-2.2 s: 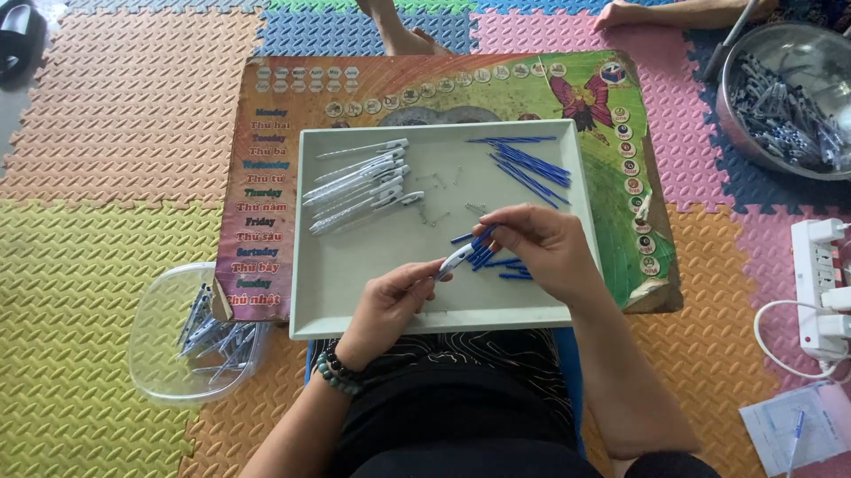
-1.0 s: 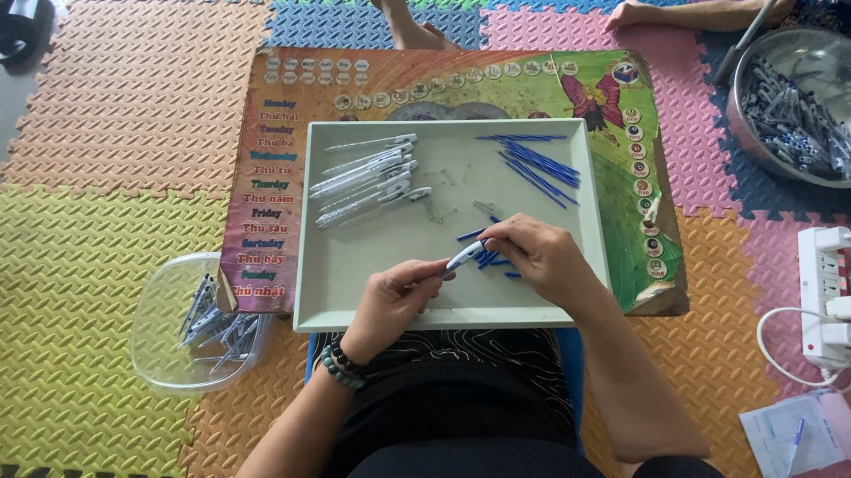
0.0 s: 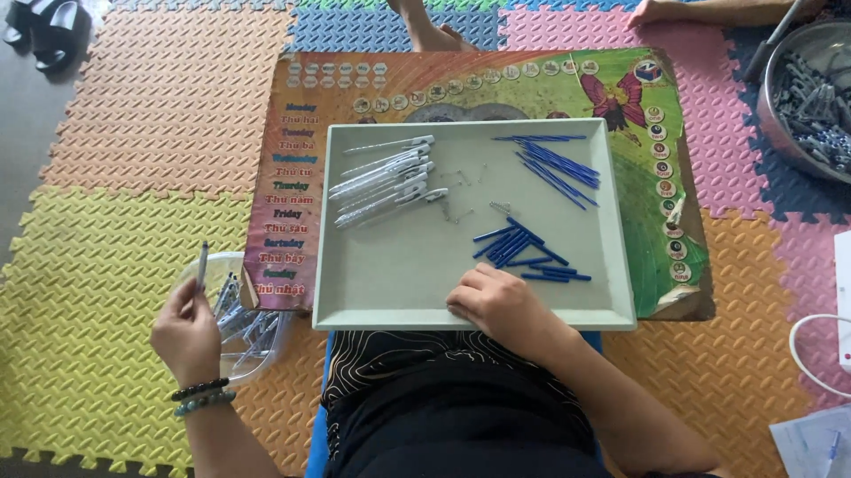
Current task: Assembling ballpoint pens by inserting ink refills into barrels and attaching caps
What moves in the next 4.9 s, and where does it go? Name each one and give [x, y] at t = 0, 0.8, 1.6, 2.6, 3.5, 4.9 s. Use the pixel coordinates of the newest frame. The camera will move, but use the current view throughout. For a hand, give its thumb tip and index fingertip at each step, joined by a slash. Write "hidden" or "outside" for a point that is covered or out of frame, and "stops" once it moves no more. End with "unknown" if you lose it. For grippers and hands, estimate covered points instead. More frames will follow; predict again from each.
white and clear pen barrel: hidden [392, 205] [470, 261] [465, 249] [464, 243] [479, 256]
thin blue ink refill: hidden hidden hidden hidden [553, 200] [531, 226]
left hand: [200, 293]/[194, 281] [380, 211]/[384, 198] [453, 271]/[465, 254] [447, 269]/[458, 251] [445, 265]/[455, 244] [455, 272]/[469, 257]
right hand: [446, 306]/[456, 302] [468, 287]/[460, 282] [511, 241]/[511, 230] [567, 229]/[567, 224] [575, 216]/[581, 213] [564, 212]/[563, 201]

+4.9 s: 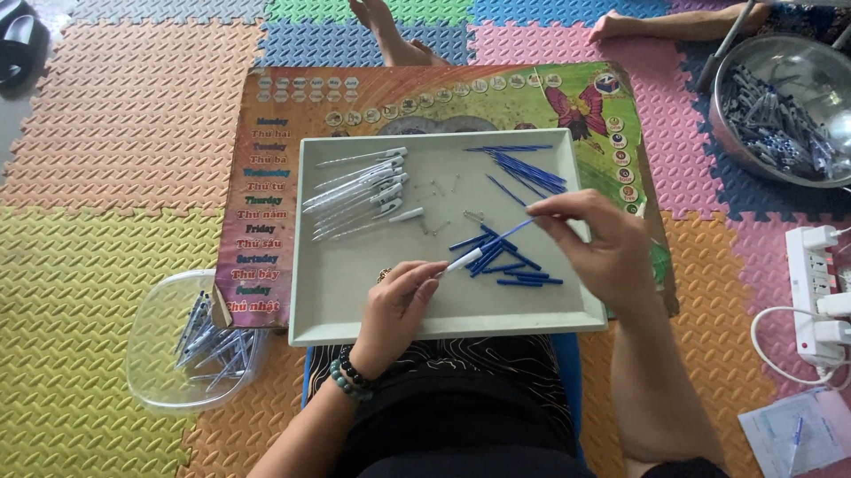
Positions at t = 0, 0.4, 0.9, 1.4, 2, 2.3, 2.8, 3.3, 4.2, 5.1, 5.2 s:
white and clear pen barrel: [456, 264] [441, 261] [441, 256] [445, 259] [448, 263] [448, 263] [449, 262] [448, 263] [165, 270] hidden hidden
short blue pen plunger: [499, 238] [499, 238] [499, 234] [490, 240] [480, 241] [477, 240] [475, 239] hidden hidden hidden hidden
left hand: [434, 281]/[446, 266] [426, 275]/[434, 258] [425, 276]/[434, 258] [426, 277]/[436, 259] [429, 280]/[439, 263] [427, 279]/[438, 263] [428, 280]/[438, 263] [429, 280]/[438, 263] [166, 302]/[153, 290] [367, 242]/[375, 227] [375, 246]/[385, 234]
right hand: [536, 219]/[534, 209] [522, 233]/[520, 228] [512, 244]/[513, 238] [511, 242]/[509, 240] [494, 233]/[495, 221] [488, 236]/[487, 221] [485, 242]/[475, 228] [477, 244]/[469, 238] [510, 218]/[509, 211] [490, 208]/[488, 203] [489, 208]/[486, 202]

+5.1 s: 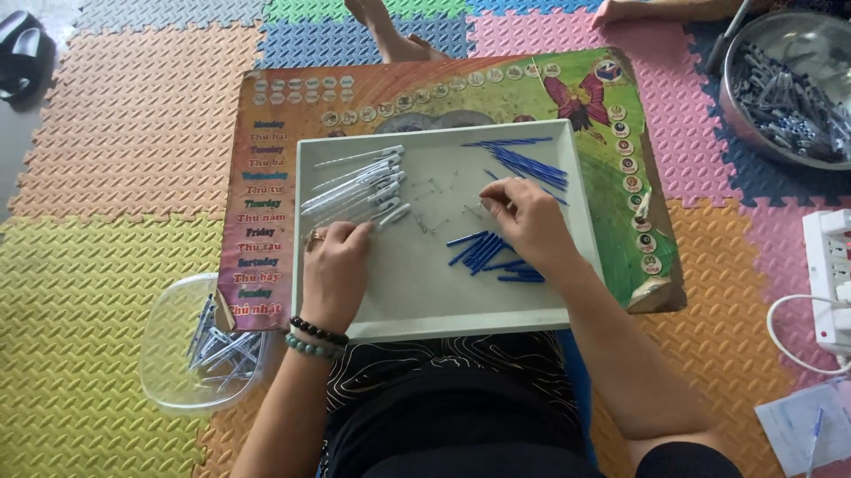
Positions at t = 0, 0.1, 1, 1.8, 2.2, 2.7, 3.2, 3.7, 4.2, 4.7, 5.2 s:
white and clear pen barrel: [382, 223] [392, 233] [425, 246] [432, 253] [437, 258] [435, 256] [433, 254] [435, 255] [435, 255] [433, 252] [426, 252]
thin blue ink refill: [493, 177] [493, 177] [493, 177] [493, 177] [493, 177] [505, 191] [514, 208] [498, 224] [500, 232] [481, 217] [441, 230]
left hand: [365, 242]/[372, 227] [373, 246]/[382, 233] [412, 274]/[416, 253] [414, 276]/[421, 259] [418, 278]/[426, 264] [417, 278]/[425, 264] [415, 274]/[424, 260] [417, 275]/[425, 262] [416, 277]/[425, 262] [416, 277]/[424, 261] [410, 276]/[417, 258]
right hand: [486, 202]/[484, 198] [485, 203]/[482, 197] [473, 235]/[482, 234] [478, 228]/[472, 220] [471, 235]/[465, 226] [528, 210]/[528, 202] [532, 212]/[539, 207] [538, 215]/[543, 211] [542, 217]/[544, 213] [519, 192]/[522, 180] [483, 223]/[471, 179]

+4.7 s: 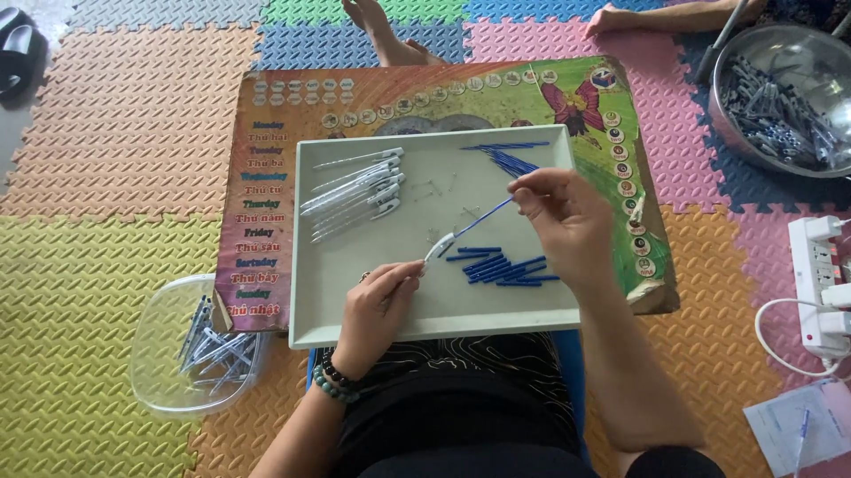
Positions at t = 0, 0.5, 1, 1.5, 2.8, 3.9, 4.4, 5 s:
white and clear pen barrel: [432, 254] [425, 253] [421, 253] [434, 260] [439, 266] [441, 271] stops
thin blue ink refill: [485, 216] [445, 229] hidden hidden hidden hidden hidden hidden
short blue pen plunger: [479, 250] [479, 250] [478, 232] [477, 240] hidden hidden hidden hidden
right hand: [518, 194]/[521, 183] [482, 225]/[471, 181] [490, 242]/[488, 233] [494, 236]/[491, 231] [467, 255]/[465, 248] [473, 261]/[466, 253] [479, 257]/[476, 252] [471, 250]/[482, 261]

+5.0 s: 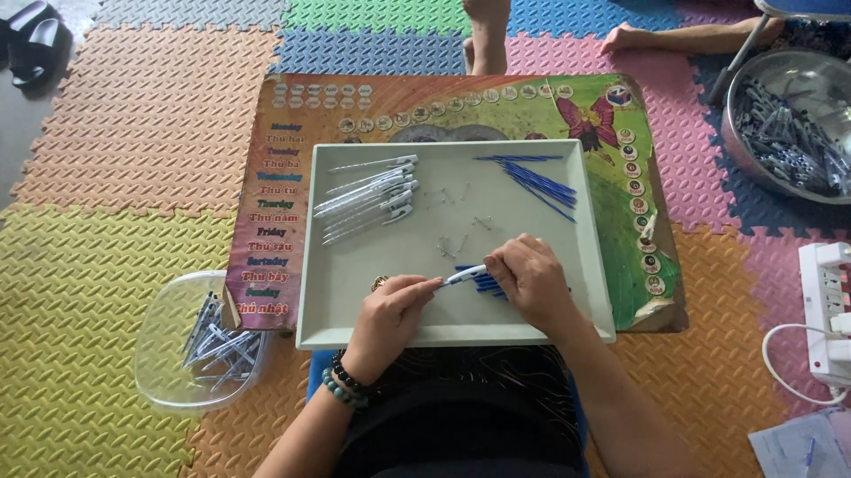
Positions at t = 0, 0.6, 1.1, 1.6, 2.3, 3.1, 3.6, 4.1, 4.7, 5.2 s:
right hand: [483, 258]/[493, 270] [480, 258]/[506, 284] [496, 263]/[489, 259] [489, 264]/[486, 266] [492, 261]/[489, 268] [487, 259]/[508, 289] [490, 259]/[506, 294] [488, 260]/[483, 258] [486, 266]/[488, 271] [489, 260]/[501, 278]

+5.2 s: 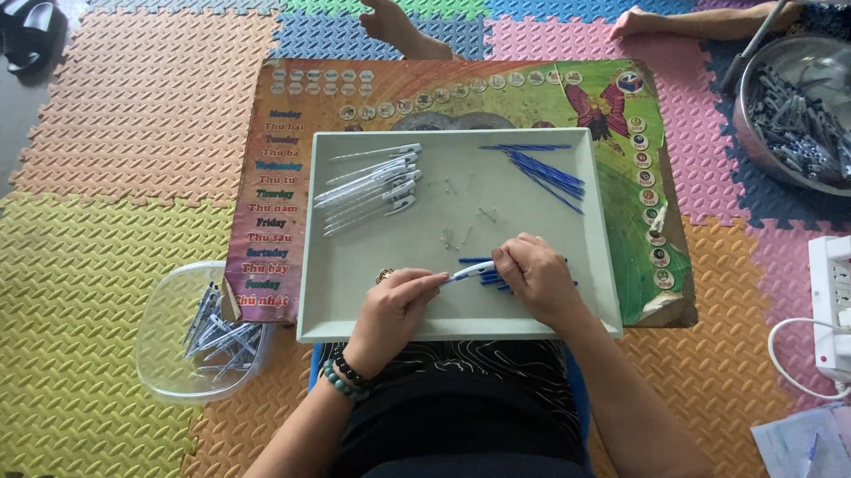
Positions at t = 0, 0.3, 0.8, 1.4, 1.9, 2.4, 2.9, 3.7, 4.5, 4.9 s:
right hand: [494, 253]/[506, 272] [493, 251]/[506, 277] [510, 242]/[502, 239] [535, 231]/[526, 228] [532, 232]/[523, 232] [518, 241]/[510, 240] [496, 254]/[493, 253] [490, 255]/[489, 263] [492, 247]/[508, 276] [489, 246]/[511, 283]

